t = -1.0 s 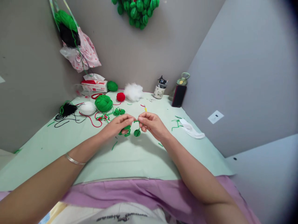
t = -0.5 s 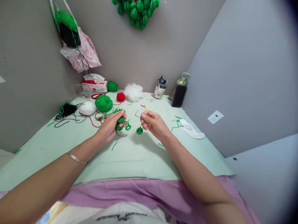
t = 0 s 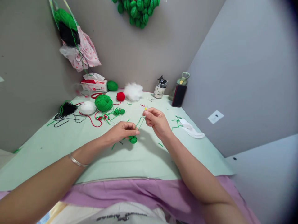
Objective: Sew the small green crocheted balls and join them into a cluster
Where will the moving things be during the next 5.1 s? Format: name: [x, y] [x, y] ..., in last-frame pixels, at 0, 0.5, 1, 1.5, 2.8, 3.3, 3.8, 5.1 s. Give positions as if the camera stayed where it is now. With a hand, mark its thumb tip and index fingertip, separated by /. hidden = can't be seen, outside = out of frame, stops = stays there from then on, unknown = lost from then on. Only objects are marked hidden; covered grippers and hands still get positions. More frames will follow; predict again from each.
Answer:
green crocheted ball cluster with stem: [127, 135] [128, 130] [126, 127] [123, 127] [123, 130] [133, 128] [135, 131] [134, 131]
small green crocheted ball: [133, 140] [140, 130] [137, 135] [140, 135] [139, 135] [139, 135] [140, 134] hidden
sewing needle: hidden [149, 116] [134, 121] [136, 119] [135, 120] [133, 119] [138, 116] [137, 119]
left hand: [141, 132]/[136, 136] [134, 118]/[136, 124] [127, 109]/[132, 117] [132, 118]/[134, 119] [134, 120]/[133, 120] [131, 117]/[132, 116] [134, 119]/[133, 116] [134, 119]/[133, 120]
right hand: [144, 112]/[145, 115] [150, 107]/[150, 111] [133, 126]/[131, 124] [138, 119]/[139, 118] [135, 124]/[135, 123] [134, 124]/[135, 124] [139, 117]/[139, 117] [138, 118]/[138, 120]

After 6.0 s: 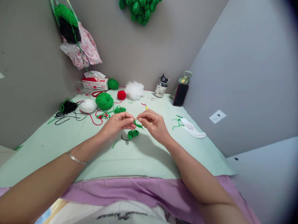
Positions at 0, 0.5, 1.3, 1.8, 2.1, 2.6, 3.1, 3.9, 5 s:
green crocheted ball cluster with stem: [134, 131] [135, 130] [135, 127] [130, 131] [131, 133] [131, 135] [133, 138] [134, 139] [131, 135]
sewing needle: [136, 119] [135, 118] [136, 116] [140, 115] [142, 115] [145, 114] [147, 116] stops
left hand: [136, 119]/[134, 120] [135, 118]/[134, 119] [134, 117]/[133, 115] [136, 120]/[137, 123] [138, 121]/[137, 126] [141, 127]/[137, 131] [144, 132]/[142, 137] [139, 129]/[136, 136] [140, 123]/[141, 123]
right hand: [138, 119]/[137, 121] [137, 119]/[136, 120] [138, 117]/[137, 122] [142, 114]/[137, 115] [137, 120]/[138, 121] [148, 109]/[147, 112] [146, 111]/[147, 114] [145, 111]/[146, 115] [149, 108]/[150, 112]

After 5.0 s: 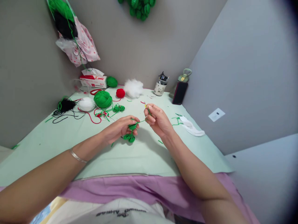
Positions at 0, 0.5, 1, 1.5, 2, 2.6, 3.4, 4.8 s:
green crocheted ball cluster with stem: [130, 134] [131, 125] [134, 125] [135, 123] [134, 119] [133, 122] [133, 121] [135, 124]
sewing needle: [146, 116] [146, 108] [142, 111] [140, 112] [140, 111] [138, 114] [138, 114] [137, 116]
left hand: [139, 122]/[140, 122] [134, 114]/[135, 113] [132, 112]/[134, 112] [134, 116]/[133, 112] [134, 117]/[134, 108] [136, 119]/[135, 111] [134, 116]/[135, 108] [135, 120]/[136, 113]
right hand: [148, 106]/[149, 110] [150, 104]/[150, 106] [148, 106]/[148, 107] [145, 107]/[146, 109] [145, 109]/[145, 111] [139, 114]/[140, 116] [140, 114]/[140, 115] [138, 119]/[138, 119]

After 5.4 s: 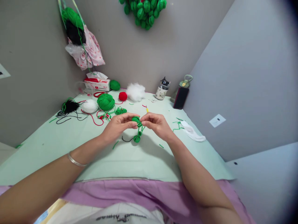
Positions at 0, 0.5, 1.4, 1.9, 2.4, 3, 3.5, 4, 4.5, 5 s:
green crocheted ball cluster with stem: [137, 128] [136, 126] [137, 134] [138, 137] [137, 139] [136, 129] [135, 125] stops
sewing needle: [140, 119] [139, 119] [145, 117] [152, 116] [154, 117] [149, 111] [139, 119] [139, 120] stops
left hand: [139, 123]/[140, 117] [138, 121]/[138, 115] [141, 124]/[143, 129] [144, 131]/[146, 132] [144, 129]/[143, 133] [139, 122]/[141, 118] [136, 120]/[138, 114] [137, 122]/[138, 115] stops
right hand: [141, 123]/[141, 123] [139, 121]/[140, 121] [146, 116]/[146, 117] [153, 110]/[155, 112] [154, 109]/[156, 111] [151, 109]/[150, 111] [141, 120]/[140, 122] [140, 121]/[139, 124] stops

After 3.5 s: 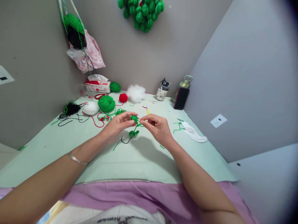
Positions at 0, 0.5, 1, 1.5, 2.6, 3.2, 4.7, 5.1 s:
green crocheted ball cluster with stem: [135, 126] [136, 128] [135, 126] [135, 127] [136, 129] [135, 130] [133, 139] [132, 138]
sewing needle: [139, 120] [139, 121] [138, 122] [139, 123] [139, 123] [136, 117] [148, 117] [144, 117]
left hand: [136, 121]/[138, 115] [137, 124]/[138, 117] [137, 124]/[136, 116] [138, 125]/[136, 117] [139, 128]/[136, 122] [138, 123]/[136, 120] [141, 127]/[143, 125] [140, 124]/[142, 125]
right hand: [141, 122]/[140, 123] [140, 123]/[139, 125] [140, 123]/[139, 126] [138, 123]/[140, 126] [140, 125]/[140, 124] [137, 126]/[142, 124] [150, 112]/[151, 115] [148, 113]/[148, 115]

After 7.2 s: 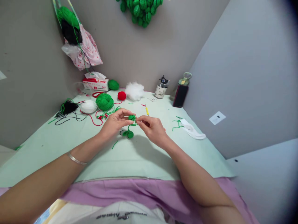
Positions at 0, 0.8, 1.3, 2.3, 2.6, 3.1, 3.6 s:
green crocheted ball cluster with stem: [130, 127] [130, 126] [132, 129] [133, 135] [131, 132] stops
sewing needle: [136, 121] [138, 121] [139, 121] [146, 115] hidden hidden hidden
left hand: [135, 122]/[133, 115] [136, 125]/[134, 117] [139, 127]/[138, 122] [140, 129]/[137, 129] [135, 122]/[139, 123] [135, 120]/[138, 116] [136, 123]/[139, 115]
right hand: [139, 122]/[135, 125] [137, 123]/[137, 122] [140, 120]/[140, 122] [145, 113]/[148, 115] [152, 109]/[153, 112] [153, 123]/[152, 119] [148, 113]/[146, 119]

